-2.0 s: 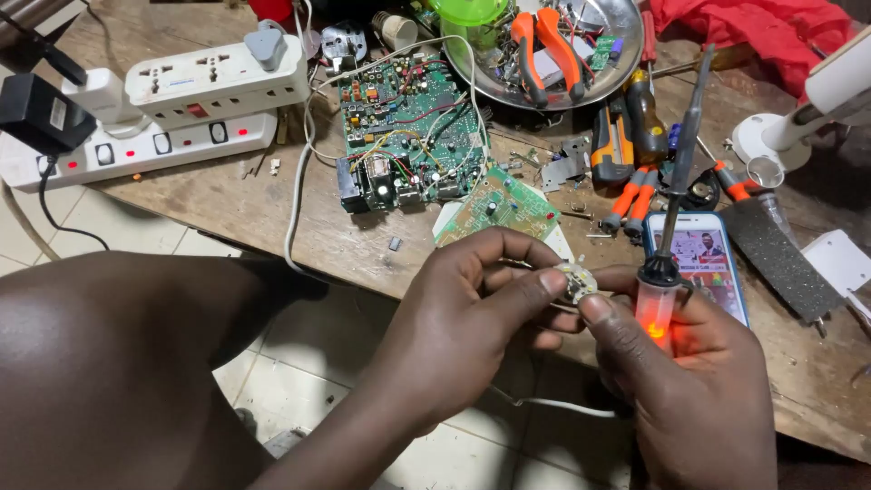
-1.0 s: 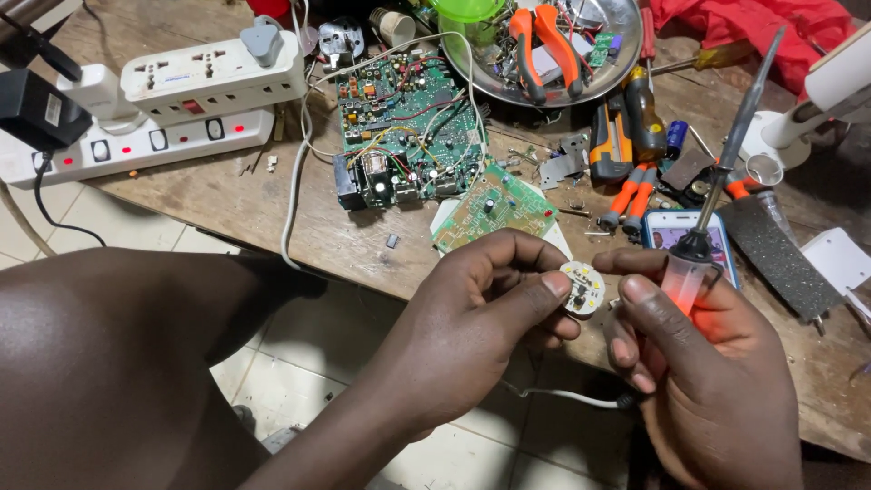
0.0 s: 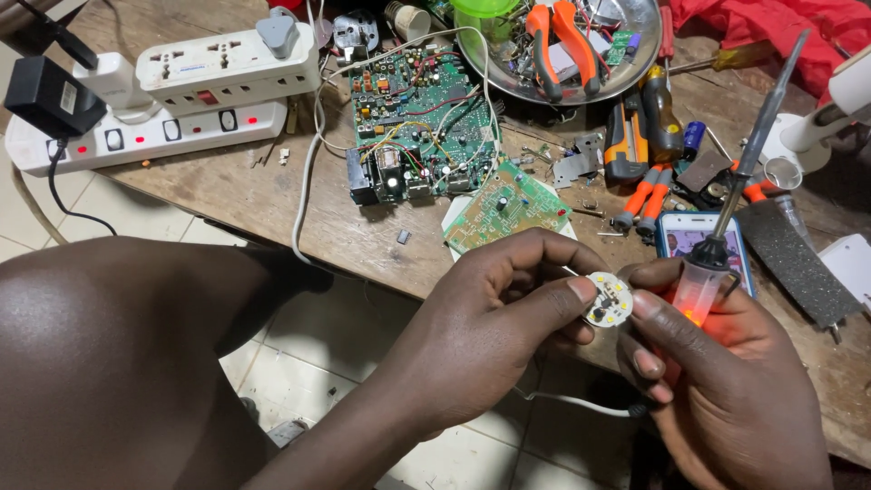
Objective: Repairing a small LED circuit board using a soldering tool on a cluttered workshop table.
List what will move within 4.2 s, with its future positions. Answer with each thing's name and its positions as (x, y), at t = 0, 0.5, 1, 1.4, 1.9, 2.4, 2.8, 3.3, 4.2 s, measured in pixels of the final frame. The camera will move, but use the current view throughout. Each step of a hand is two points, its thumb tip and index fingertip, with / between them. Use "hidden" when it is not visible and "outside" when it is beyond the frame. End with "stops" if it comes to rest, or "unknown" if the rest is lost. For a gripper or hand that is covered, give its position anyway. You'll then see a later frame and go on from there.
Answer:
small round white LED circuit board: (607, 299) (607, 303) (610, 304) (617, 304) (626, 309) (643, 314) (644, 316) (635, 312) (626, 300)
soldering iron with glowing red handle: (710, 253) (720, 259) (724, 262) (719, 260) (726, 261) (745, 263) (751, 264) (754, 265) (734, 263)
left hand: (593, 288)/(606, 281) (596, 287)/(615, 284) (598, 287)/(616, 288) (605, 287)/(620, 287) (611, 292)/(629, 292) (627, 302)/(632, 302) (625, 300)/(634, 304) (619, 290)/(629, 295) (603, 284)/(624, 275)
right hand: (637, 302)/(641, 281) (640, 307)/(653, 287) (640, 314)/(652, 292) (638, 308)/(652, 286) (643, 309)/(659, 287) (663, 317)/(674, 289) (668, 322)/(684, 295) (669, 318)/(687, 303) (659, 317)/(669, 296)

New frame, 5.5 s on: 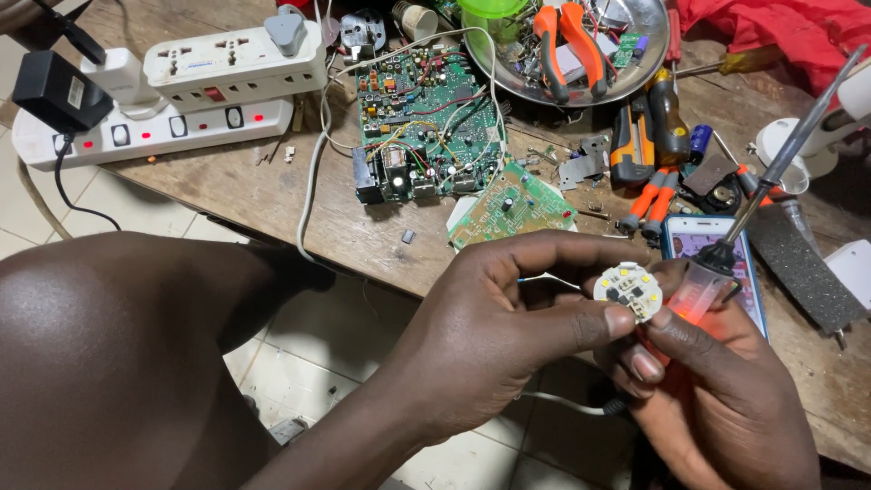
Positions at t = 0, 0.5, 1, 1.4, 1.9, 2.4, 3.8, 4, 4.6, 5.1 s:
small round white LED circuit board: (627, 293) (629, 295) (627, 298) (640, 304) (620, 286) (581, 262) (575, 259) stops
soldering iron with glowing red handle: (717, 256) (714, 256) (728, 257) (740, 257) (730, 256) (827, 244) (782, 242) (771, 241) (810, 261) (822, 277)
left hand: (627, 319)/(653, 262) (624, 313)/(652, 257) (633, 321)/(655, 266) (634, 325)/(654, 271) (613, 298)/(631, 260) (584, 261)/(581, 249) (580, 257)/(577, 243) (580, 258)/(579, 240) (579, 256)/(576, 237) (573, 254)/(574, 238)
right hand: (650, 313)/(645, 308) (653, 316)/(642, 301) (654, 311)/(664, 292) (668, 321)/(677, 288) (650, 311)/(660, 288) (781, 239)/(736, 235) (750, 248)/(724, 229) (743, 249)/(721, 242) (779, 270)/(746, 292) (794, 288)/(761, 322)

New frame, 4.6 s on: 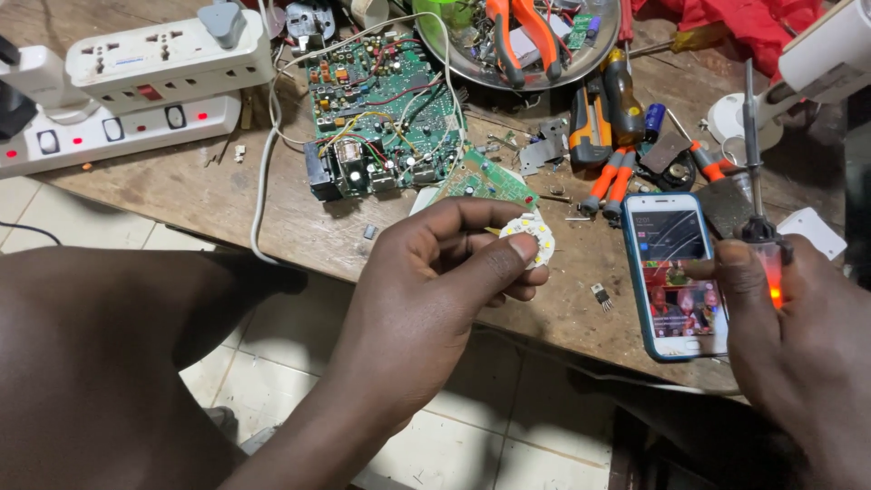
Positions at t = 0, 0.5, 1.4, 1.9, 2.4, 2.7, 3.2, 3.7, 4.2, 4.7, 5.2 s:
small round white LED circuit board: (527, 241) (527, 239) (524, 240) (525, 241) (523, 243) (525, 245) (527, 243) (533, 254) (549, 269) (562, 280) (559, 277)
soldering iron with glowing red handle: (758, 231) (770, 245) (778, 252) (778, 253) (777, 254) (779, 255) (810, 238) (711, 250) (697, 254) (706, 262) (711, 270)
left hand: (532, 241)/(530, 221) (527, 239)/(530, 222) (525, 241)/(525, 218) (527, 241)/(523, 218) (523, 241)/(522, 223) (526, 245)/(522, 223) (528, 243)/(525, 223) (538, 257)/(527, 235) (553, 268)/(546, 252) (551, 266)/(557, 261) (551, 258)/(555, 253)
right hand: (729, 242)/(702, 265) (744, 258)/(717, 293) (751, 266)/(726, 306) (750, 268)/(726, 310) (748, 269)/(728, 311) (748, 268)/(722, 305) (781, 246)/(736, 280) (626, 270)/(594, 298) (577, 290)/(572, 302) (585, 295)/(648, 310) (585, 296)/(649, 313)

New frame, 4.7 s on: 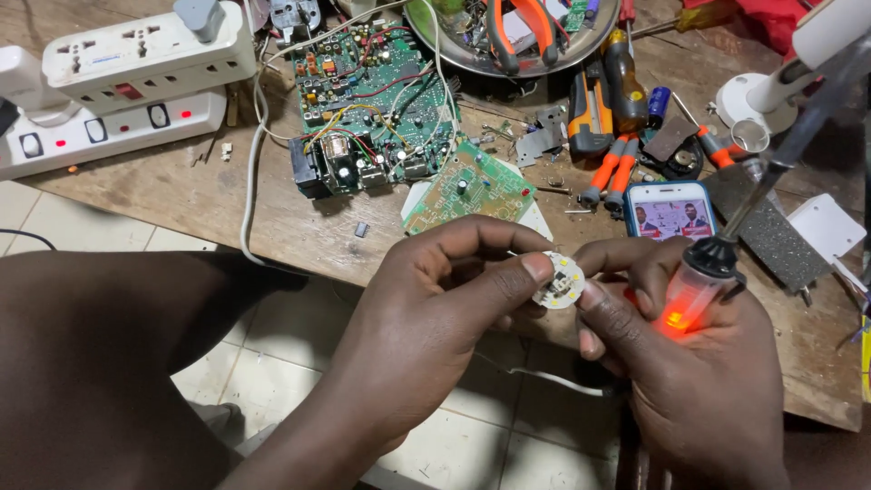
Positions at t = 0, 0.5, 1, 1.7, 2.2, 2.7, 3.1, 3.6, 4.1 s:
small round white LED circuit board: (557, 279) (554, 275) (555, 271) (553, 272) (550, 277) (533, 270) (473, 222) (453, 216) (450, 211)
soldering iron with glowing red handle: (712, 257) (717, 266) (726, 270) (720, 274) (719, 258) (715, 247) (705, 226) (571, 255) (559, 248)
left hand: (544, 265)/(551, 259) (544, 257)/(548, 250) (543, 256)/(544, 245) (535, 252)/(551, 235) (546, 277)/(553, 247) (544, 267)/(539, 253) (474, 214)/(465, 208) (452, 206)/(457, 192) (441, 210)/(453, 187)
right hand: (582, 294)/(649, 309) (582, 294)/(650, 313) (583, 290)/(652, 319) (581, 291)/(651, 321) (577, 284)/(648, 305) (585, 278)/(646, 299) (608, 272)/(627, 268) (536, 282)/(543, 260) (530, 277)/(536, 257)

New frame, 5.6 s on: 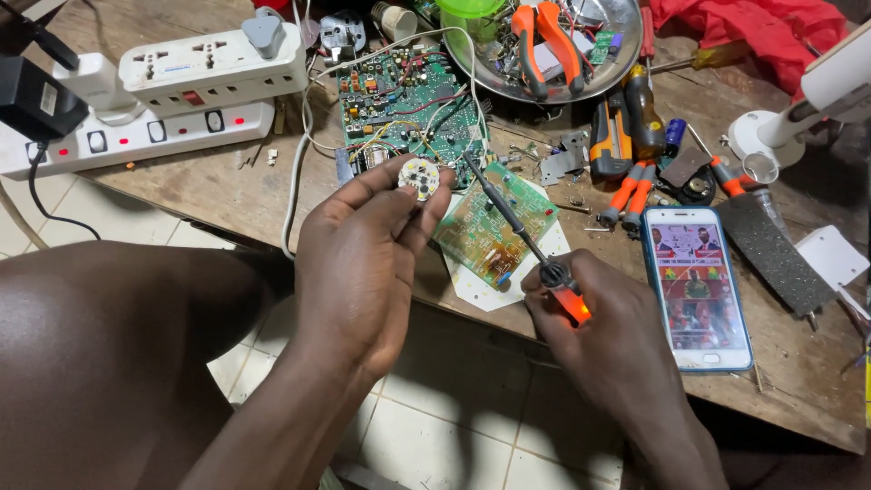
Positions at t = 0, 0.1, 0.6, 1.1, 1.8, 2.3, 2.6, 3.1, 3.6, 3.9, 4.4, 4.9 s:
small round white LED circuit board: (418, 178) (418, 179) (423, 180) (444, 197) (428, 189) (430, 191) (429, 188) (410, 182) (404, 177) (406, 176) (401, 174) (359, 166)
soldering iron with glowing red handle: (554, 274) (557, 274) (537, 283) (573, 271) (532, 289) (588, 264) (571, 276) (542, 274) (557, 272) (554, 277) (518, 280) (575, 259)
left hand: (412, 189)/(413, 172) (412, 190)/(412, 173) (418, 194)/(413, 170) (439, 202)/(438, 184) (420, 203)/(426, 176) (422, 201)/(426, 179) (422, 199)/(426, 176) (402, 197)/(401, 171) (394, 194)/(393, 165) (397, 192)/(397, 164) (393, 193)/(391, 165) (351, 178)/(350, 154)
right hand: (531, 299)/(556, 295) (530, 287)/(574, 305) (550, 319)/(548, 293) (542, 296)/(548, 283) (548, 327)/(538, 288) (552, 291)/(585, 302) (544, 306)/(589, 306) (537, 309)/(565, 301) (542, 300)/(572, 296) (542, 304)/(571, 293) (523, 315)/(550, 290) (558, 307)/(579, 286)

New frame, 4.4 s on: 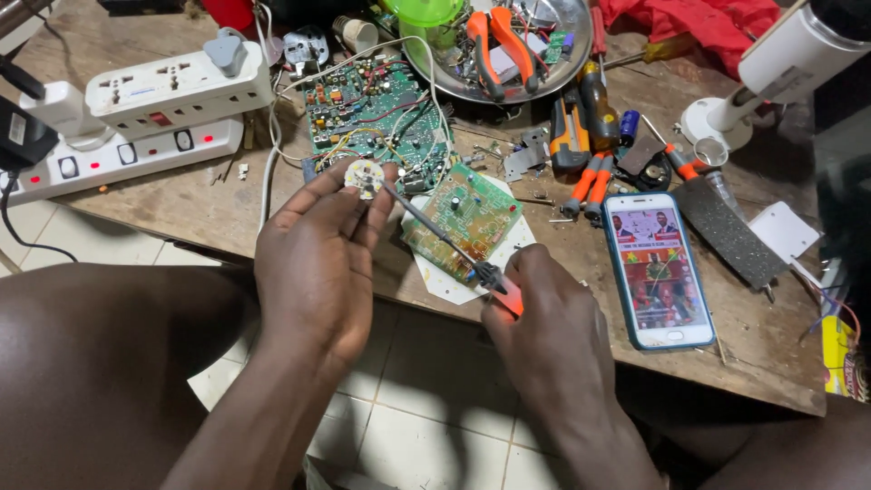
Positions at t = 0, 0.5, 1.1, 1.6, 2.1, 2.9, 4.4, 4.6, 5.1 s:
small round white LED circuit board: (363, 178) (322, 172) (300, 158) (234, 139) (249, 137) (246, 140) (508, 248) (513, 258) (521, 261)
soldering iron with glowing red handle: (487, 274) (538, 249) (498, 268) (482, 274) (532, 256) (479, 273) (599, 226) (609, 219) (596, 219)
left hand: (356, 196)/(354, 170) (314, 185)/(312, 162) (294, 171)/(292, 147) (223, 154)/(214, 134) (234, 153)/(226, 128) (231, 152)/(225, 135) (499, 249)/(498, 247) (506, 250)/(510, 249) (512, 255)/(515, 254)
right hand: (494, 307)/(518, 281) (526, 296)/(544, 275) (511, 309)/(521, 277) (488, 306)/(513, 258) (512, 295)/(526, 279) (485, 305)/(504, 267) (540, 263)/(552, 251) (543, 264)/(556, 237) (538, 268)/(553, 253)

